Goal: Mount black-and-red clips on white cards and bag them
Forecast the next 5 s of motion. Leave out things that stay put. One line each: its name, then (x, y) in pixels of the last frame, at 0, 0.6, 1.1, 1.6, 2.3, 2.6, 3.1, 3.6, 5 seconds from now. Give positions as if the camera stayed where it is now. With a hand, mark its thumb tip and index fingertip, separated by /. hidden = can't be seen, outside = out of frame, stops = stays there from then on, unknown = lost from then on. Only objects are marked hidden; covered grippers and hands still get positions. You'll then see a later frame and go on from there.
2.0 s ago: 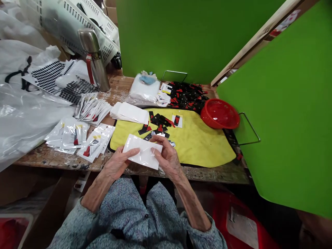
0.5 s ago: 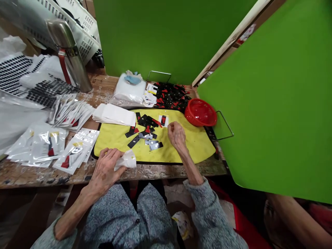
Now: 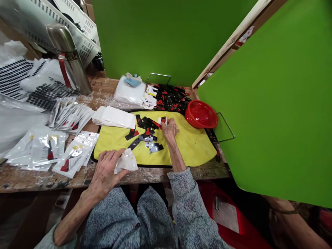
clear plastic bag with white backing: (126, 161) (123, 161) (125, 166) (126, 167) (127, 170) (120, 182) (122, 187) (121, 180) (78, 149)
white card with mounted black-and-red clip: (163, 122) (139, 160) (131, 168) (127, 168) (126, 171) (117, 184) (117, 191) (115, 185) hidden
left hand: (124, 165)/(125, 152) (122, 165)/(124, 154) (124, 171)/(129, 156) (125, 170)/(126, 155) (131, 176)/(130, 157) (127, 165)/(125, 169) (128, 172)/(124, 176) (125, 162)/(122, 168) (80, 141)/(75, 134)
right hand: (163, 123)/(165, 122) (142, 160)/(145, 161) (134, 166)/(136, 163) (136, 162)/(141, 165) (130, 166)/(135, 166) (128, 174)/(131, 173) (126, 187)/(129, 184) (129, 162)/(133, 169) (118, 155)/(119, 159)

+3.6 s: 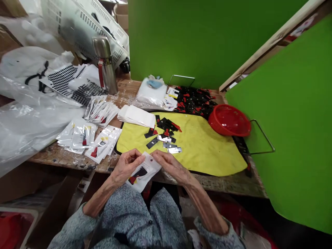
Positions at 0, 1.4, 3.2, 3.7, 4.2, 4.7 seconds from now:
clear plastic bag with white backing: (142, 172) (106, 140) hidden hidden hidden hidden
stack of bagged clip cards: (103, 144) (103, 144) (75, 129) (79, 130) (75, 131) (73, 133)
left hand: (147, 157)/(142, 163) (109, 133)/(105, 127) unknown
right hand: (150, 157)/(153, 165) (139, 150)/(140, 154) (76, 130)/(83, 126) (82, 135)/(81, 130) (83, 128)/(82, 115) (127, 163)/(125, 153)

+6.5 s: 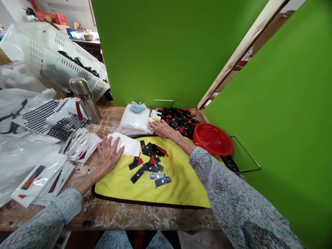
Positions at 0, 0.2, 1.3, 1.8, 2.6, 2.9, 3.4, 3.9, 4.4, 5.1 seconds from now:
white card with yellow strip: hidden hidden hidden hidden hidden hidden hidden (101, 181) (113, 165) (115, 168)
white card with yellow strip: hidden hidden hidden hidden hidden hidden hidden hidden (100, 188) (110, 190)
white card with yellow strip: hidden hidden hidden hidden hidden hidden hidden hidden (90, 219) (73, 227)
left hand: (121, 147)/(118, 138) (121, 147)/(119, 138) (134, 140)/(133, 139) (130, 146)/(128, 145) (128, 147)/(127, 146) (130, 147)/(130, 145) (93, 179)/(93, 176) (97, 181)/(97, 181) (97, 195)/(98, 190) (82, 201)/(82, 203)

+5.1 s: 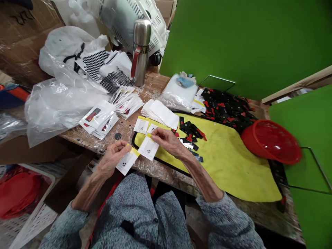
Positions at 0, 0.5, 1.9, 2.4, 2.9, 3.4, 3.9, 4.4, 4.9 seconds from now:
white card with yellow strip: (148, 147) (155, 153) stops
white card with yellow strip: (127, 160) (133, 151) stops
white card with clip illustration: hidden hidden hidden hidden (210, 95) (195, 140) (174, 163) stops
white card with clip illustration: hidden hidden hidden hidden hidden (177, 115) (157, 145) (133, 137) (127, 137)
white card with clip illustration: hidden hidden hidden hidden hidden hidden hidden (109, 153) (127, 146)
left hand: (134, 146)/(130, 148) (133, 140)/(130, 140) (191, 107)/(190, 106) (190, 92)/(187, 93) (201, 91)/(195, 91) (179, 109)/(177, 106) (159, 139)/(153, 137) (112, 146)/(108, 145) (127, 143)/(120, 136)
right hand: (150, 137)/(153, 141) (139, 143)/(140, 145) (210, 98)/(214, 94) (205, 102)/(201, 101) (216, 95)/(218, 101) (201, 130)/(203, 136) (174, 143)/(172, 142) (141, 132)/(142, 133) (131, 141)/(132, 143)

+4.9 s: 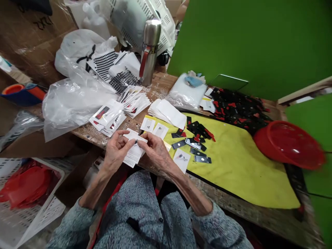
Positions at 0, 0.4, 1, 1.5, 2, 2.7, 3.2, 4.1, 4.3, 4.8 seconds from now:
white card with clip illustration: (135, 144) (171, 157) (229, 144) stops
white card with clip illustration: hidden (160, 172) (201, 139) (247, 153) stops
stack of white cards with yellow strips: hidden (212, 104) (212, 104) (212, 104) (211, 101) (230, 92) (221, 126) (205, 164) (210, 166) (209, 171)
white printed card: hidden hidden hidden hidden hidden hidden hidden (243, 175) (247, 169) (247, 169)
white card with yellow strip: hidden hidden hidden hidden hidden hidden hidden hidden (211, 162) (216, 168)
left hand: (136, 140)/(129, 134) (172, 158)/(164, 148) (211, 131)/(203, 128) (211, 115)/(211, 114) (197, 102)/(195, 98) (226, 93)/(221, 96) (218, 123)/(221, 122) (214, 161)/(206, 155) (222, 163)/(210, 156) (221, 168)/(212, 162)
right hand: (140, 139)/(140, 141) (186, 147)/(186, 154) (237, 134)/(239, 138) (255, 148)/(256, 149) (212, 105)/(209, 103) (234, 91)/(227, 95) (239, 125)/(234, 131) (231, 161)/(229, 158) (221, 163)/(219, 158) (221, 162)/(220, 162)

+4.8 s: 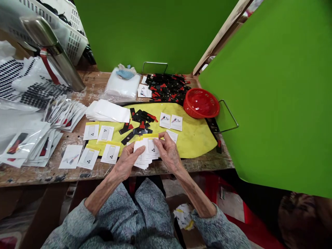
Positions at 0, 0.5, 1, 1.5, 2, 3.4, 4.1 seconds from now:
stack of white cards with yellow strips: (143, 153) (147, 153) (153, 154) (140, 154) (124, 161) (143, 171) (146, 165)
white card with yellow strip: (152, 146) (165, 144) (183, 143) stops
white card with yellow strip: hidden hidden (160, 150) (161, 147) (150, 157) (151, 153) hidden
white card with yellow strip: hidden hidden hidden hidden hidden (148, 169) (154, 155)
left hand: (148, 146)/(149, 142) (151, 148)/(150, 144) (159, 148)/(155, 144) (142, 147)/(140, 144) (130, 156)/(129, 152) (147, 167)/(149, 162) (151, 155)/(151, 150)
right hand: (153, 140)/(155, 139) (174, 135)/(174, 135) (165, 144)/(167, 139) (168, 140)/(169, 144) (157, 148)/(153, 149) (156, 148)/(154, 147) (160, 147)/(160, 150)

